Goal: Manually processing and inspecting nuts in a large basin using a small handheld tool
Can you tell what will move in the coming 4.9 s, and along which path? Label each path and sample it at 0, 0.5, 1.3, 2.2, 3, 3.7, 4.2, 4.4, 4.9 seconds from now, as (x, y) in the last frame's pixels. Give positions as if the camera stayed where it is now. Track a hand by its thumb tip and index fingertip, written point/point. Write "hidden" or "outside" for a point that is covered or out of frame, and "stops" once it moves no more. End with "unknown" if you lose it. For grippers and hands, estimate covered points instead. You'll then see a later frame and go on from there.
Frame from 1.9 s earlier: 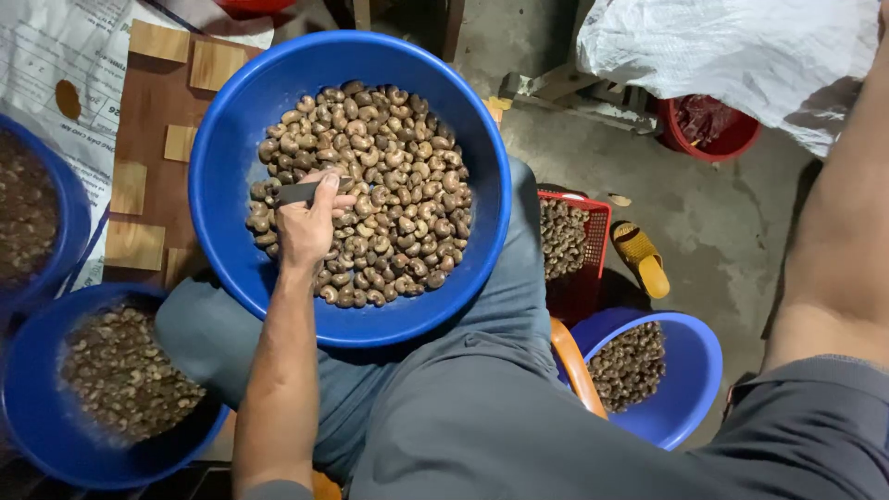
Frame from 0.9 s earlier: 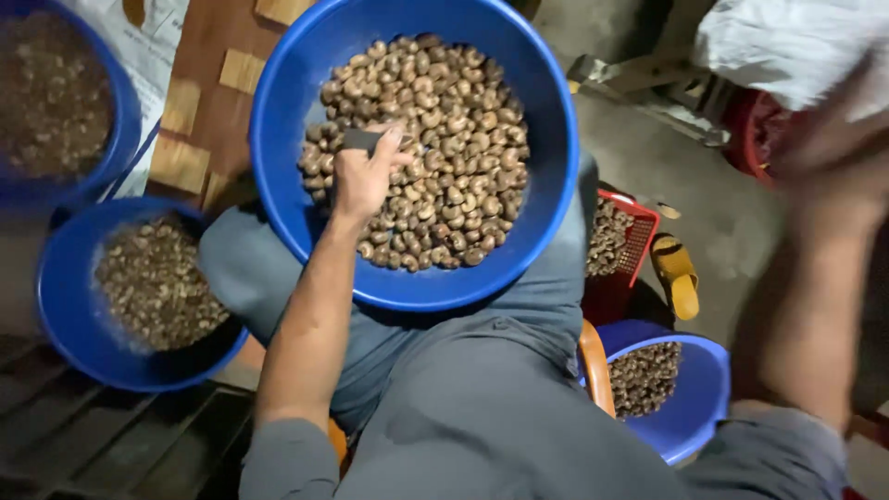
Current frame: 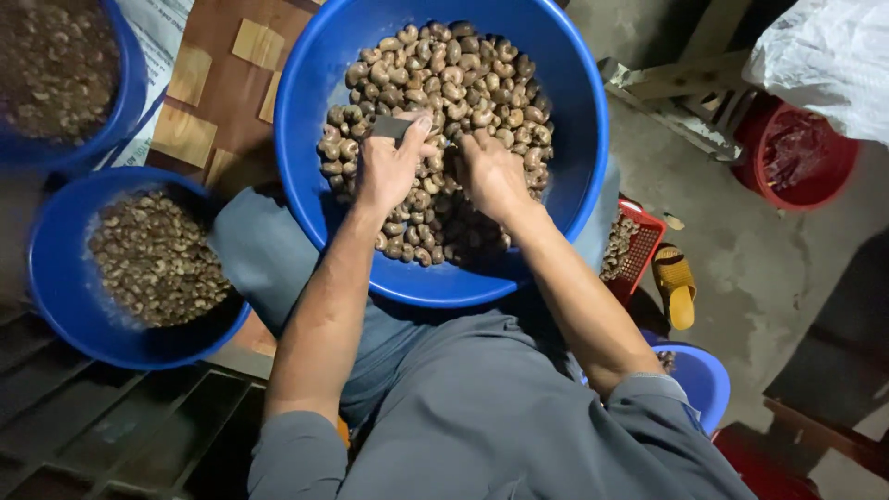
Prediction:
small dark flat knife: (396, 128) (401, 135) (412, 138) (396, 132) (398, 132) (403, 137) (404, 132) (402, 133) (398, 127)
handful of brown cashew nuts: (475, 150) (461, 135) (448, 146) (452, 136) (455, 130) (459, 126) (457, 128) (454, 132) (507, 140)
left hand: (431, 121)/(434, 116) (440, 124)/(444, 118) (446, 130)/(449, 123) (428, 123)/(436, 114) (434, 122)/(442, 112) (444, 132)/(449, 120) (446, 129)/(452, 120) (442, 126)/(448, 116) (434, 116)/(443, 107)
right hand: (457, 164)/(464, 149) (471, 133)/(466, 113) (443, 141)/(440, 121) (438, 138)/(448, 130) (444, 142)/(456, 108) (449, 133)/(465, 118) (444, 141)/(463, 130) (445, 138)/(458, 129) (502, 130)/(495, 121)

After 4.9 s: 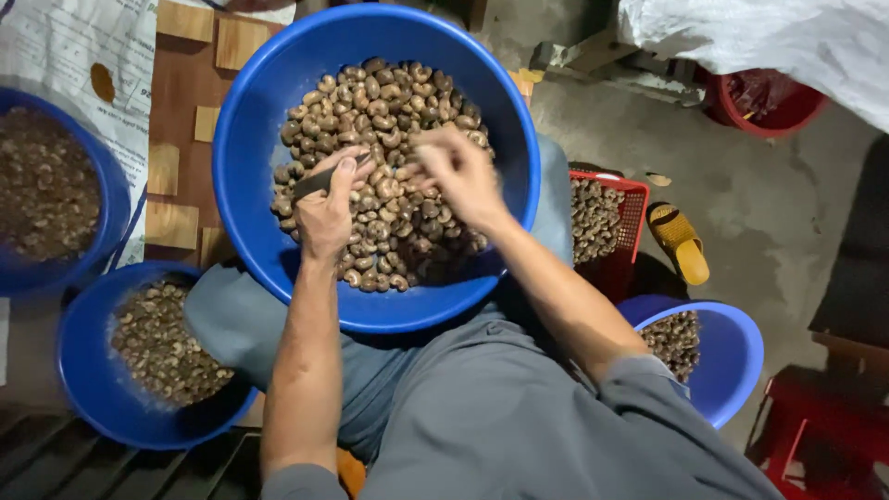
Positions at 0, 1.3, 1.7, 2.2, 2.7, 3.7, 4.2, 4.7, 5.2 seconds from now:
small dark flat knife: (321, 179) (339, 178) (346, 180) (326, 183) (321, 183) (322, 190) (307, 182) (317, 179) (324, 179)
handful of brown cashew nuts: hidden hidden (433, 172) (373, 171) (371, 166) (379, 156) (366, 159) (375, 165) (380, 167)
left hand: (350, 160)/(359, 149) (358, 172)/(360, 160) (371, 168)/(376, 160) (354, 164)/(361, 152) (351, 162)/(355, 149) (361, 166)/(364, 151) (338, 160)/(347, 142) (345, 160)/(354, 149) (356, 163)/(363, 152)
right hand: (419, 154)/(413, 146) (452, 182)/(438, 167) (433, 187)/(421, 180) (370, 164)/(366, 161) (370, 161)/(362, 154) (386, 145)/(382, 152) (376, 159)/(377, 147) (367, 173)/(377, 142) (375, 176)/(371, 134)

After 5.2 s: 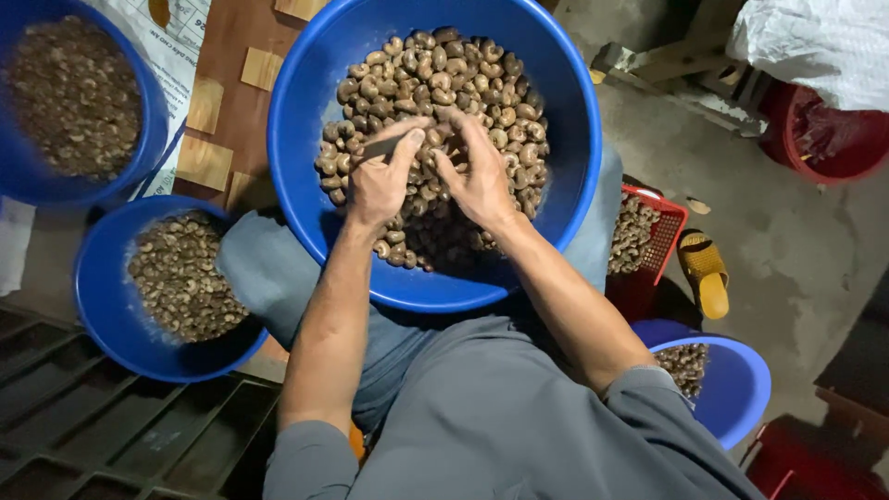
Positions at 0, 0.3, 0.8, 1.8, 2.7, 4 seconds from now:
small dark flat knife: (386, 144) (370, 140) (384, 138) (412, 149) (417, 155) (408, 152)
handful of brown cashew nuts: (444, 142) (533, 153) (698, 359) hidden hidden hidden
left hand: (422, 133)/(430, 123) (406, 124)/(419, 115) (417, 125)/(428, 117) (441, 141)/(445, 138) (453, 146)/(451, 133) (443, 137)/(444, 129)
right hand: (437, 151)/(444, 106) (507, 156)/(514, 124) (716, 337)/(726, 337) (482, 180)/(479, 172) (443, 150)/(446, 134) (458, 162)/(471, 135)

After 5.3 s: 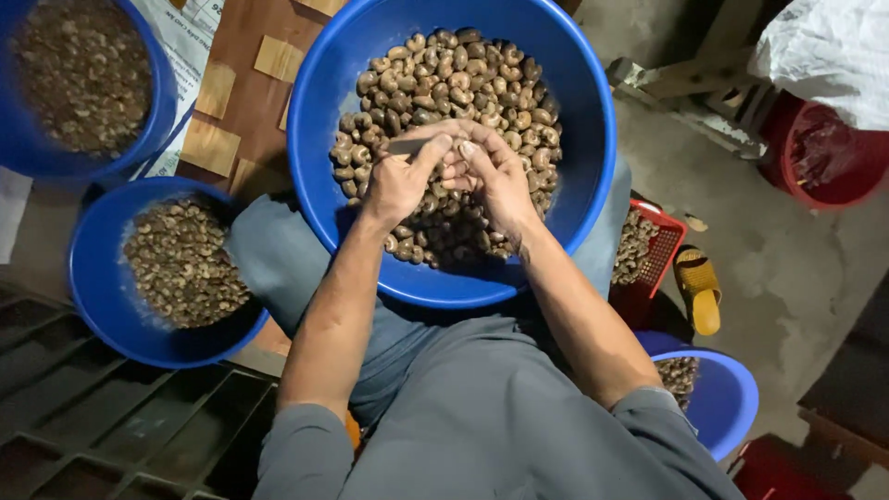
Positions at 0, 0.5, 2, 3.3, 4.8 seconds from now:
handful of brown cashew nuts: (458, 150) (691, 221) hidden hidden hidden
handful of brown cashew nuts: hidden hidden (509, 155) (460, 140) (453, 133)
left hand: (443, 134)/(451, 122) (435, 130)/(445, 124) (442, 135)/(449, 127) (441, 125)/(449, 125) (428, 126)/(433, 117)
right hand: (465, 146)/(456, 125) (676, 205)/(690, 196) (507, 170)/(500, 150) (477, 131)/(464, 125) (441, 140)/(451, 119)

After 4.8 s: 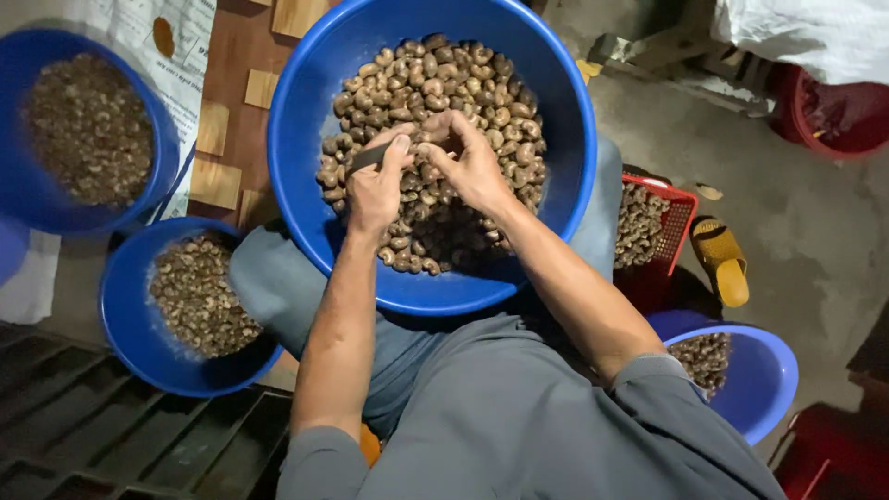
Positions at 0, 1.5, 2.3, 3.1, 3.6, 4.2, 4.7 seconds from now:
handful of brown cashew nuts: (428, 142) (740, 398) hidden hidden hidden hidden hidden
handful of brown cashew nuts: hidden hidden (483, 132) (431, 141) (418, 140) (424, 144) (428, 141)
right hand: (417, 151)/(424, 128) (755, 379)/(758, 402) (466, 144)/(462, 117) (427, 140)/(428, 127) (423, 142)/(415, 126) (415, 148)/(414, 123) (418, 147)/(424, 124)

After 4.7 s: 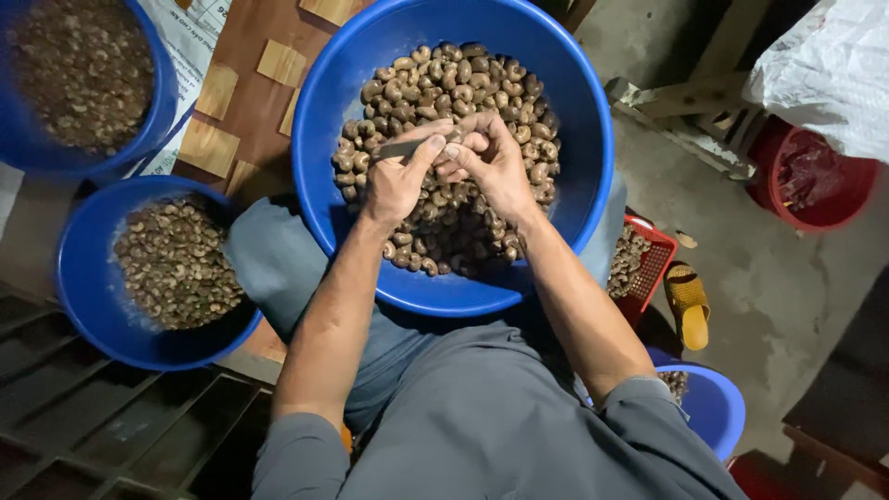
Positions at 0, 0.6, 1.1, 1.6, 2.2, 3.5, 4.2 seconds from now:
handful of brown cashew nuts: (458, 144) (457, 143) (459, 145) (450, 140) (455, 142) (666, 406) hidden
left hand: (436, 136)/(448, 125) (435, 136)/(445, 125) (430, 130)/(443, 121) (431, 132)/(441, 118) (439, 132)/(445, 124) (431, 139)/(437, 127) (420, 130)/(425, 123)
right hand: (449, 148)/(456, 127) (445, 150)/(461, 123) (446, 144)/(448, 135) (460, 137)/(447, 125) (446, 152)/(448, 118) (672, 387)/(686, 401) (588, 163)/(583, 137)

